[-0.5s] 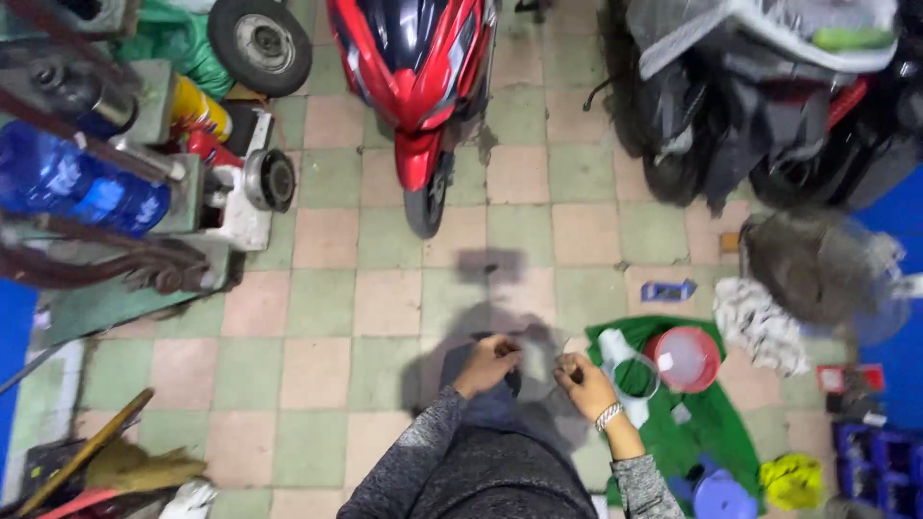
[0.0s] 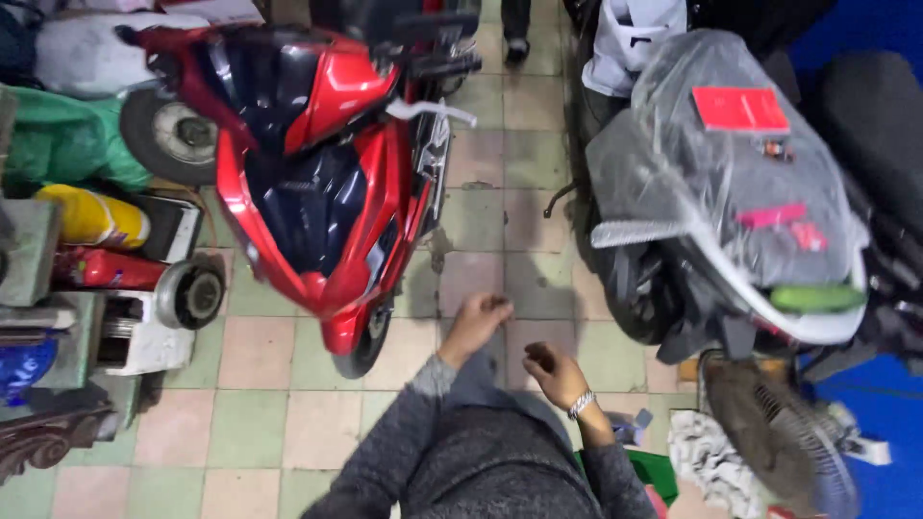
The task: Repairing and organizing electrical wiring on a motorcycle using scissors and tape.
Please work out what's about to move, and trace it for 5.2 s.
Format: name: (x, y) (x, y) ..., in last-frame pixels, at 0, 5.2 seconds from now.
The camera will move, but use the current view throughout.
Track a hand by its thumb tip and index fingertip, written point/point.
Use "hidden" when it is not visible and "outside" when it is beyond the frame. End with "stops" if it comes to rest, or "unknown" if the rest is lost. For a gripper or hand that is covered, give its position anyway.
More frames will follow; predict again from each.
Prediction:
red and black scooter: (339, 130) outside
left hand: (515, 307)/(513, 305) outside
right hand: (524, 363)/(527, 350) (375, 420)/(343, 405)

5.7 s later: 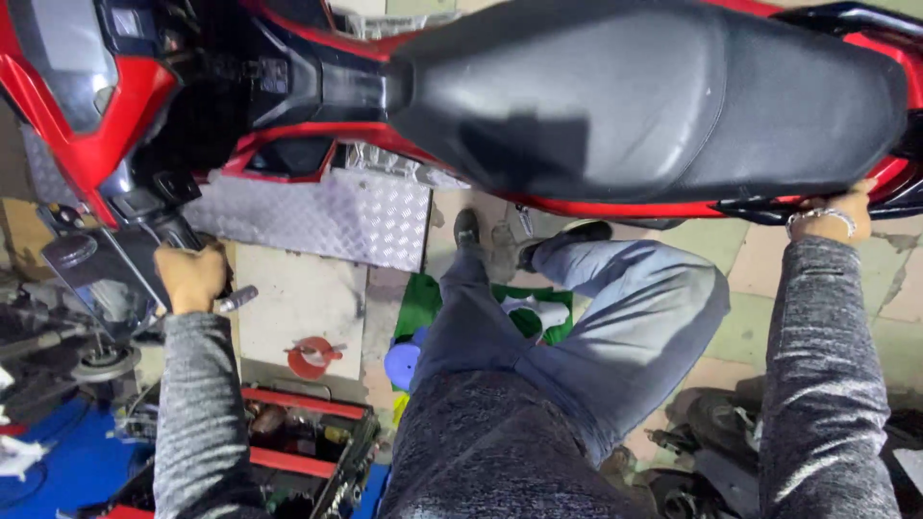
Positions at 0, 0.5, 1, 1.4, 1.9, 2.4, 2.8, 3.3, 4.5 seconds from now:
red and black scooter: (447, 98) (425, 72) (460, 79) (556, 52) (826, 206) stops
left hand: (215, 242)/(206, 250) (198, 254)/(195, 258) (219, 264)/(214, 265) (231, 229)/(188, 236) (500, 303)/(470, 306) (618, 435)/(609, 434) (665, 398)/(654, 394) (647, 393)/(634, 383) (327, 372)/(333, 370)
right hand: (874, 177)/(841, 193) (859, 179)/(835, 210) outside outside outside (863, 268)/(865, 279) (826, 290)/(833, 277) (732, 316)/(743, 302) (287, 390)/(292, 380)

